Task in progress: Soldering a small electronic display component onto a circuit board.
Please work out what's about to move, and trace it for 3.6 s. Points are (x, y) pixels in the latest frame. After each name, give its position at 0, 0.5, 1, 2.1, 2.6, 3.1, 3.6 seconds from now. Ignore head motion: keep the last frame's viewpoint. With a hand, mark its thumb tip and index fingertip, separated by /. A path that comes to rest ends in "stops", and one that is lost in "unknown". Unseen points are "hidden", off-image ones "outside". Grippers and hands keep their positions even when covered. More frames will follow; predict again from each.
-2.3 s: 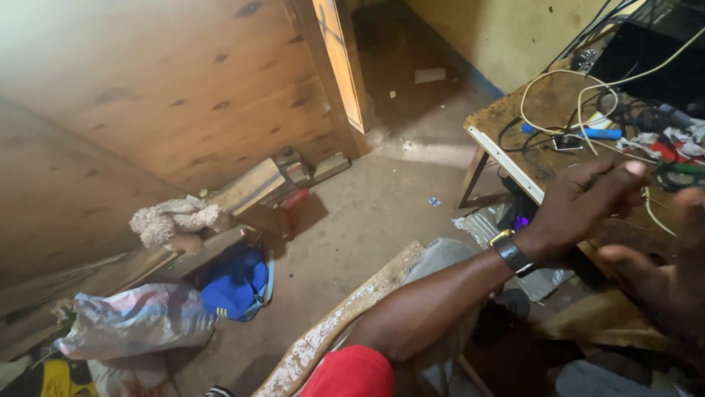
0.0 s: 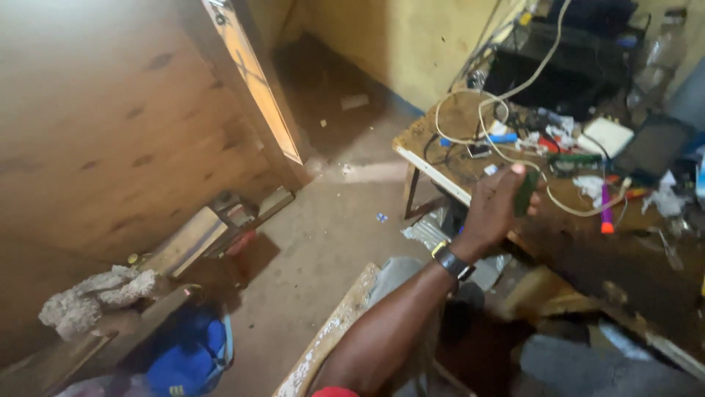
small green circuit board: (527, 192) (531, 186) (528, 193) (468, 182) (475, 177) (476, 177) (473, 183)
left hand: (519, 168)/(538, 182) (533, 175)/(544, 177) (524, 166)/(544, 176) (456, 167)/(472, 164) (423, 185)/(408, 147) (474, 177)/(476, 180) (472, 183)/(477, 182)

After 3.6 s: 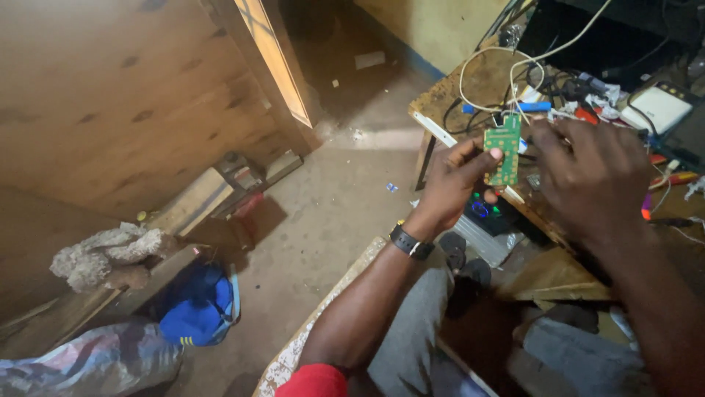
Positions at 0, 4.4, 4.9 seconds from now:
small green circuit board: (502, 153) (587, 171) (582, 170)
left hand: (502, 153)/(507, 152) (574, 169)/(568, 188) (568, 169)/(565, 186)
right hand: (536, 128)/(533, 125) (596, 172)/(591, 172) (593, 175)/(577, 187)

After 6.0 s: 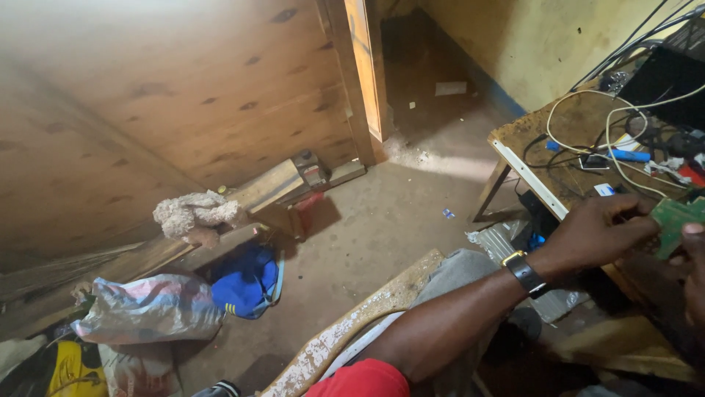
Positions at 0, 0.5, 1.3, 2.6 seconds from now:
left hand: (653, 226)/(659, 230) (656, 211)/(659, 219) stops
right hand: (687, 236)/(675, 237) (668, 229)/(661, 208) (679, 230)/(666, 226) (696, 225)/(696, 214)

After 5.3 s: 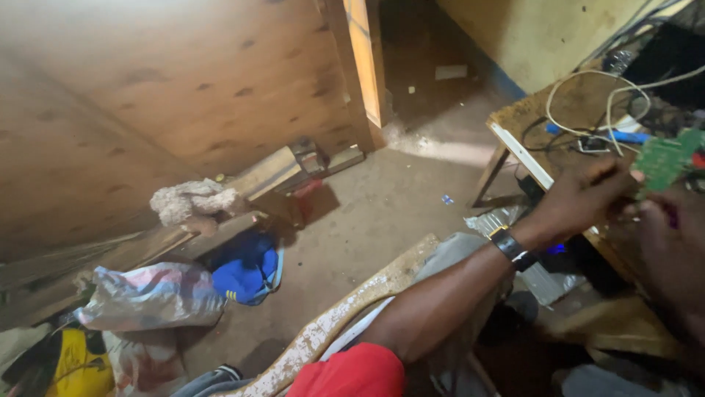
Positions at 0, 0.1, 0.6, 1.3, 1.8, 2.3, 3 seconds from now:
left hand: (642, 174)/(637, 191) (643, 179)/(642, 195) (637, 166)/(619, 191) (636, 169)/(619, 191) (627, 173)/(620, 192) stops
right hand: (650, 206)/(648, 199) (668, 211)/(669, 206) (674, 204)/(669, 198) (670, 212)/(651, 204) (606, 232)/(614, 252) (610, 227)/(607, 238) (611, 224)/(611, 242)

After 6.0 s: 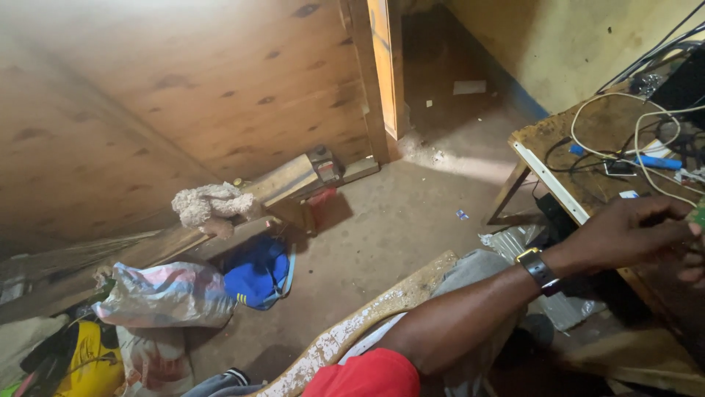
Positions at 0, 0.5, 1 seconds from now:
small green circuit board: (698, 217) (674, 193) (613, 167)
left hand: (696, 227)/(690, 232) (659, 209)/(644, 217) (598, 185)/(599, 193)

